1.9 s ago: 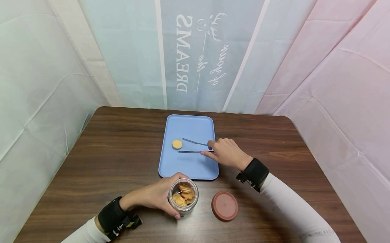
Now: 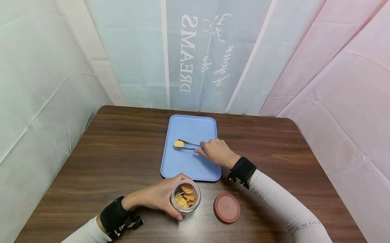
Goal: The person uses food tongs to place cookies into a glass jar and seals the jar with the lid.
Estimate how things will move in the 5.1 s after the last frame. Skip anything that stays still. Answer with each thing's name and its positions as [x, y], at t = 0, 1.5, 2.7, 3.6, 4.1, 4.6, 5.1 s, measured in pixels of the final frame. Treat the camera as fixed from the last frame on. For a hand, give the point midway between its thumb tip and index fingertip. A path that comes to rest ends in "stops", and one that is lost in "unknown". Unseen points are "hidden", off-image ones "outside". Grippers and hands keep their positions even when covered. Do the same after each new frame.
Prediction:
metal food tongs: [198, 146] [201, 148] [208, 161] [214, 176] [217, 185] [218, 190] [220, 185]
round yellow cookie: [179, 144] [180, 145] [183, 158] [185, 173] [186, 184] [186, 190] [189, 200]
right hand: [203, 153] [210, 155] [219, 170] [226, 184] [227, 193] [228, 198] [231, 194]

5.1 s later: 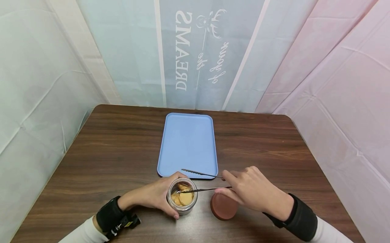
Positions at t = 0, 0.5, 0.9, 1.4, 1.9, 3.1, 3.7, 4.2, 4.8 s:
metal food tongs: [216, 182] [218, 176] [220, 163] [224, 156] [224, 154] [221, 155] stops
right hand: [227, 190] [229, 185] [226, 167] [231, 161] [231, 158] [226, 158] stops

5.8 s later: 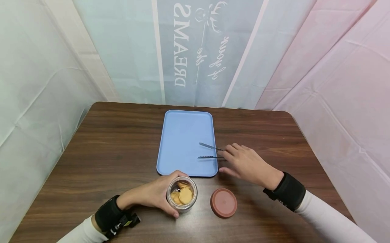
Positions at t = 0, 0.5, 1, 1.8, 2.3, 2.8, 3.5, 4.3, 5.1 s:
round reddish-brown jar lid: [224, 202] [224, 202] [224, 202] [224, 203] [222, 194] [220, 185] [212, 178] [193, 184] [181, 193]
right hand: [223, 163] [218, 183] [216, 204] [220, 213] [220, 201] [220, 193] [210, 188] [193, 194] [180, 204]

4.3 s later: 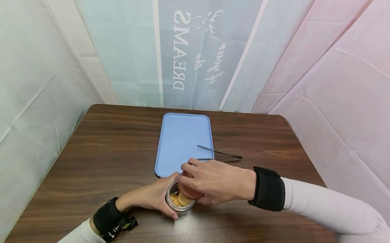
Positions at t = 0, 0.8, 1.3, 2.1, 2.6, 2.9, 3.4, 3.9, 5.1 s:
round reddish-brown jar lid: [193, 184] [181, 194] stops
right hand: [192, 194] [180, 204] [177, 204] [172, 200] [181, 208] [179, 206] [177, 203] stops

